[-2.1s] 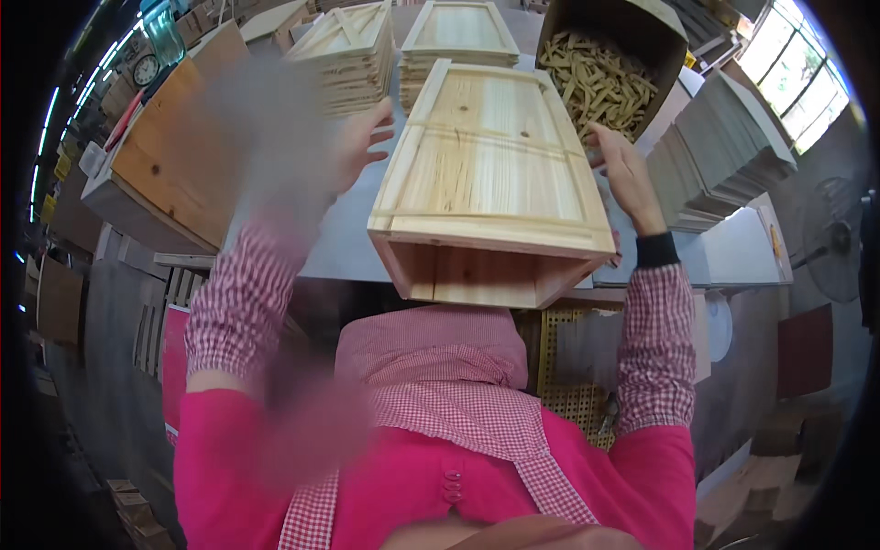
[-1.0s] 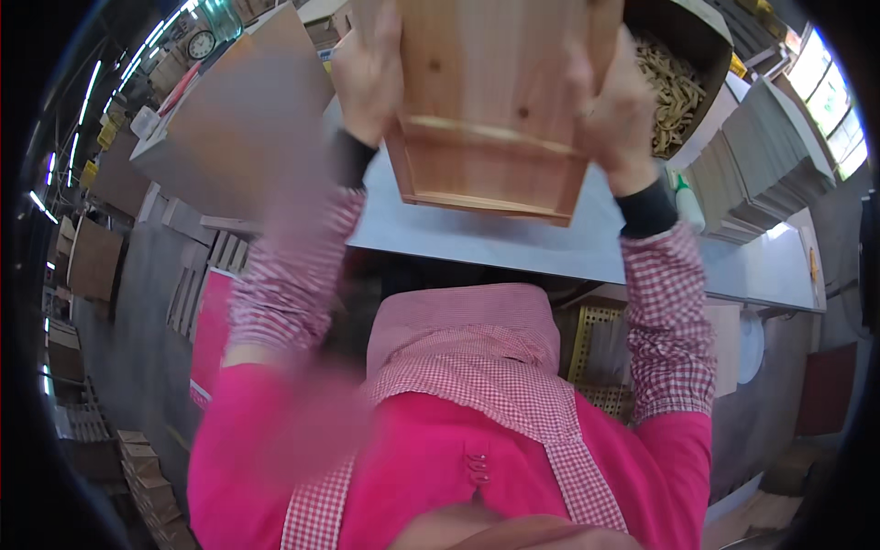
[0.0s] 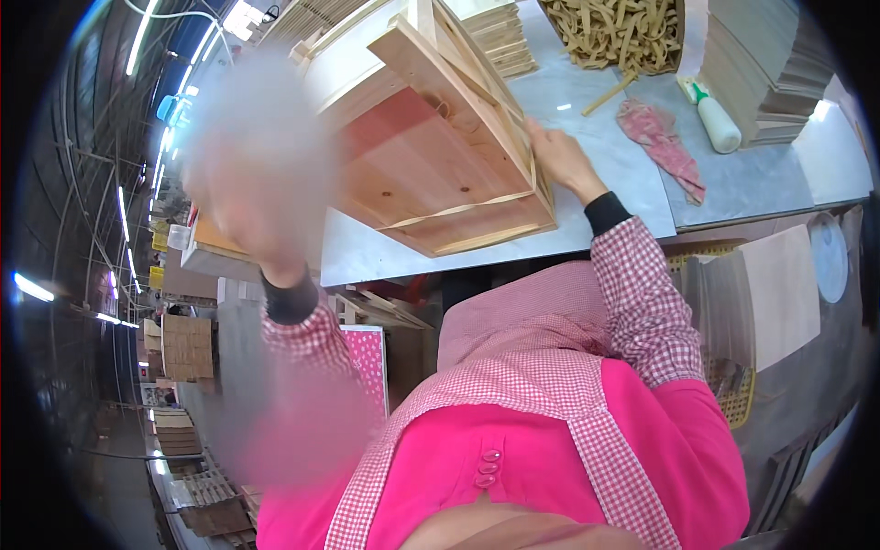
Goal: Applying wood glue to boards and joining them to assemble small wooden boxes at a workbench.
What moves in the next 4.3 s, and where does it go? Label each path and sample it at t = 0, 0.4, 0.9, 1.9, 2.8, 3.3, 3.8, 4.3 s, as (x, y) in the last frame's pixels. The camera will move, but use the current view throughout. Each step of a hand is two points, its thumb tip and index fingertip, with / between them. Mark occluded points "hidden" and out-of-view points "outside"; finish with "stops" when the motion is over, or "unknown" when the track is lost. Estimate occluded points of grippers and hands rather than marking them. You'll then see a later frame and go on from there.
wooden box: (433, 137) (439, 141) (419, 150) (435, 152) (348, 148) (367, 101) (402, 122) (418, 130)
left hand: (275, 165)/(237, 116) (425, 46)/(423, 47) (438, 27)/(437, 10) (411, 145)/(421, 164) (254, 156)/(254, 144) (278, 216)/(256, 179) (250, 129)/(257, 111) (278, 112)/(303, 98)
right hand: (530, 125)/(534, 133) (513, 68)/(513, 77) (532, 160)/(545, 175) outside outside outside outside/(441, 15) (421, 2)/(431, 16)

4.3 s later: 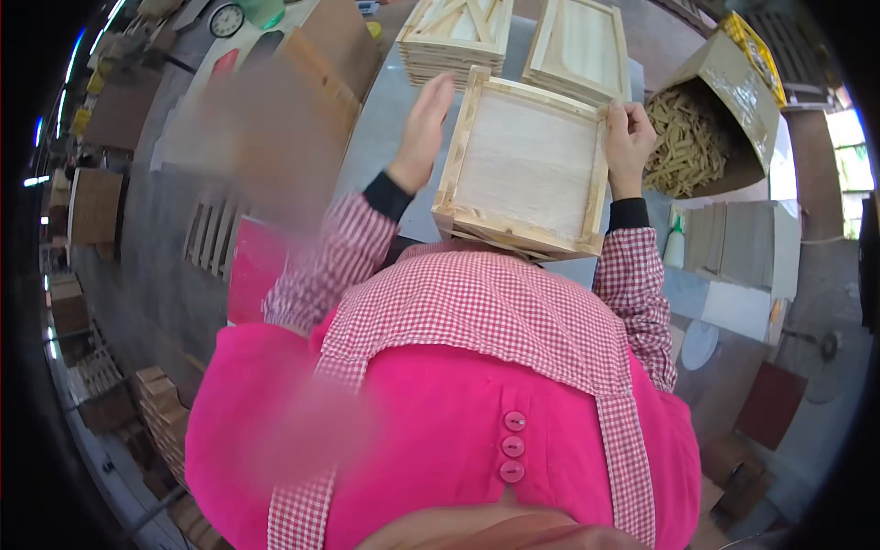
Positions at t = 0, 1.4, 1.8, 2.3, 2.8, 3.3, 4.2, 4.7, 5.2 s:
tan rubber band: hidden hidden (652, 102) (605, 173) (560, 186) (533, 148) (541, 183) (512, 228) (526, 243)
left hand: (441, 85)/(457, 75) (468, 61)/(485, 84) (581, 127)/(591, 44) (568, 214)/(585, 166) (510, 163)/(506, 166) (433, 148)/(419, 133) (426, 214)/(416, 163) (426, 221)/(407, 201) (494, 249)/(491, 197)
right hand: (612, 103)/(606, 116) (601, 193)/(602, 190) (640, 111)/(654, 122) (580, 191)/(596, 184) (588, 222)/(613, 210) (629, 189)/(650, 194) (614, 241)/(633, 231) (582, 259)/(615, 253) (587, 243)/(603, 227)

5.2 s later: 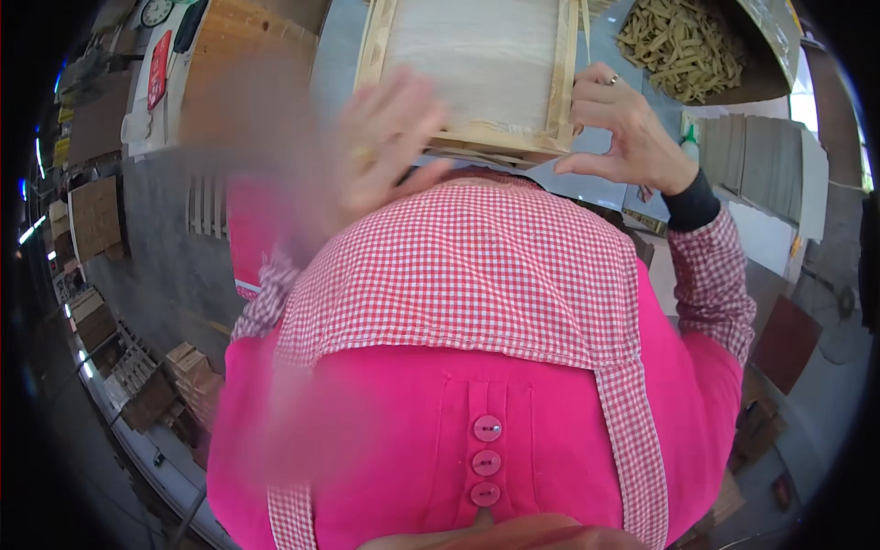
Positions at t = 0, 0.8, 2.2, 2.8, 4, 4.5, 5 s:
wooden box: (470, 76) (476, 67) (483, 60) (488, 44) (411, 59) stops
tan rubber band: (502, 151) (550, 139) (475, 144) (511, 93) hidden hidden hidden
left hand: (444, 162)/(424, 101) (512, 134)/(514, 105) (395, 8)/(414, 11) (388, 25)/(412, 47) (341, 133)/(341, 119) (332, 132)/(335, 119) (295, 31)/(312, 35)
right hand: (567, 148)/(587, 127) (533, 195)/(544, 185) (589, 61)/(592, 35) outside/(591, 2) (522, 16)/(515, 13) (510, 19)/(506, 22) (611, 57)/(600, 73)

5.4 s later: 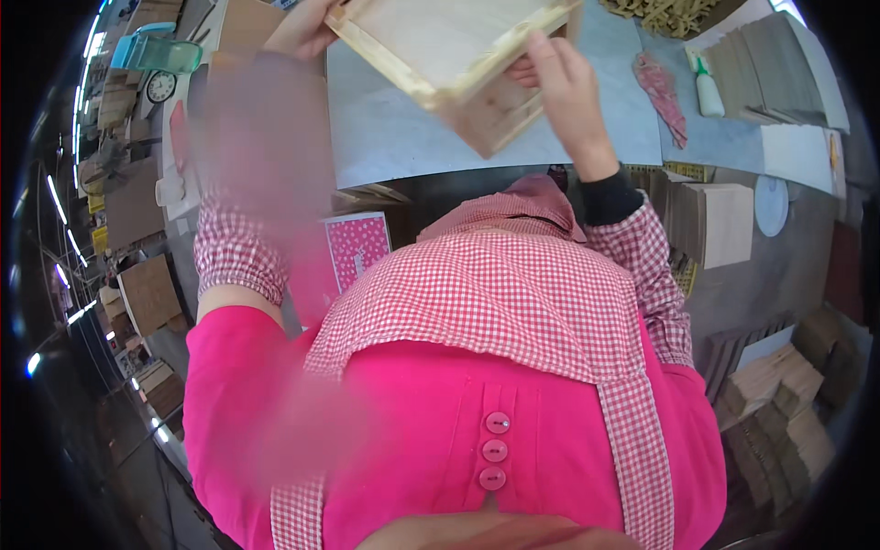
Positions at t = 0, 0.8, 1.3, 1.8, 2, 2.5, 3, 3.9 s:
wooden box: (461, 55) (467, 65) (472, 82) (509, 79) (533, 66) (511, 53) (506, 62) (489, 36)
pink rag: (660, 96) (660, 96) (661, 81) (544, 149) (482, 139) (436, 84) (419, 158) (616, 121)
left hand: outside (371, 25)/(390, 21) (375, 26)/(393, 21) outside outside outside outside outside
right hand: (535, 37)/(518, 52) outside (663, 104)/(663, 89) (539, 166)/(537, 151) (483, 165)/(479, 147) (448, 111)/(444, 95) (429, 178)/(422, 169) (622, 141)/(618, 131)

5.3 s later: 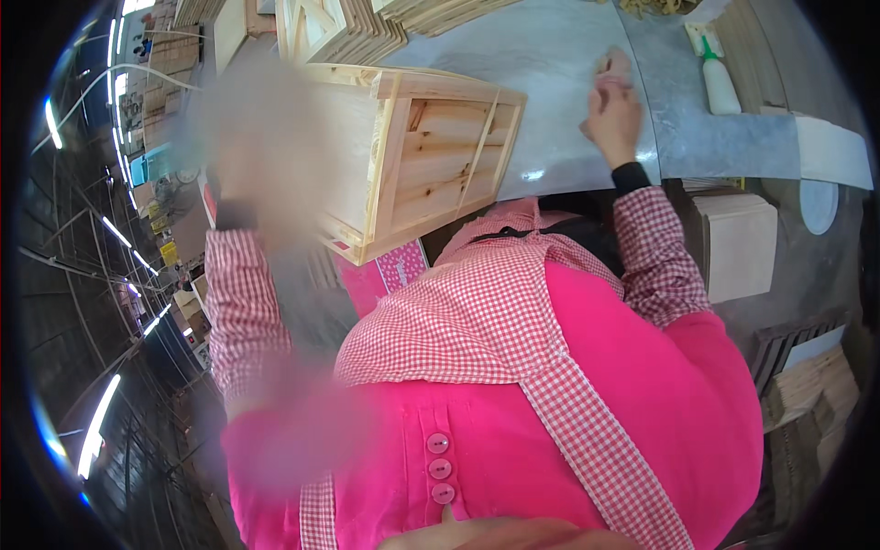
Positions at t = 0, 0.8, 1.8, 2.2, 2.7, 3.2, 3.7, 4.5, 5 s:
wooden box: (406, 154) (372, 158) (392, 161) (390, 155) (389, 152) (385, 172) (397, 172) (388, 166) (388, 153)
pink rag: (613, 74) (581, 106) stops
left hand: (258, 107)/(286, 98) (255, 189)/(267, 165) (426, 136)/(405, 127) (427, 133)/(407, 128) (428, 135)/(413, 127) (335, 220)/(328, 212) (336, 250)/(363, 231) (332, 234)/(362, 211) (301, 163)/(301, 157)
right hand: (593, 89)/(604, 85) (432, 119)/(443, 127) (407, 180)/(421, 157) (412, 177)/(419, 155) (443, 83)/(452, 78) (447, 87)/(456, 80) (452, 82)/(461, 77) (452, 80)/(461, 78) (440, 133)/(461, 138)

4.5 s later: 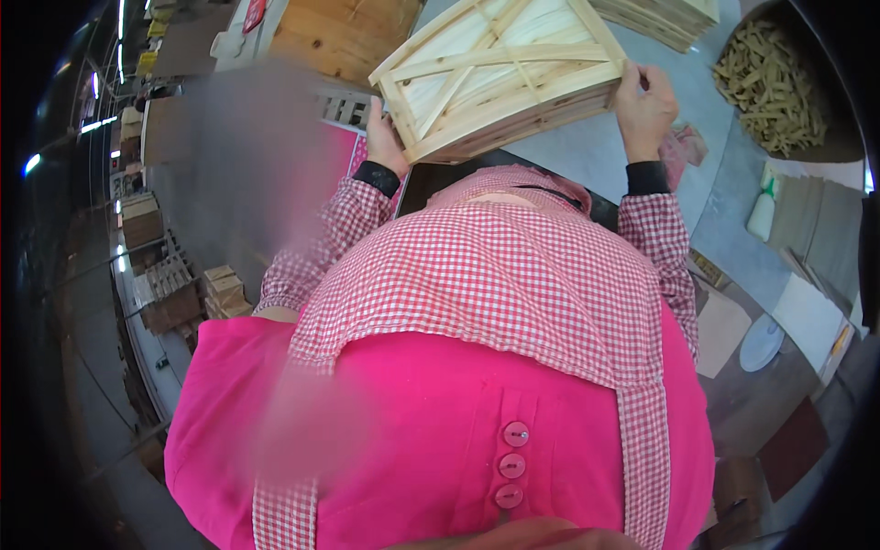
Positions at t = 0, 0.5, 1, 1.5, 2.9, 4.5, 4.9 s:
wooden box: (498, 76) (507, 63) (527, 27) (518, 20) (319, 228) (301, 133) hidden
left hand: (371, 100)/(409, 100) (408, 11)/(403, 10) outside (420, 48)/(439, 45) (307, 271)/(310, 262) (384, 173)/(387, 167) outside
right hand: (630, 63)/(632, 68) (574, 87)/(576, 105) (575, 84)/(591, 93) (664, 121)/(661, 91) (429, 93)/(421, 70) (542, 270)/(545, 262) (497, 214)/(504, 204)

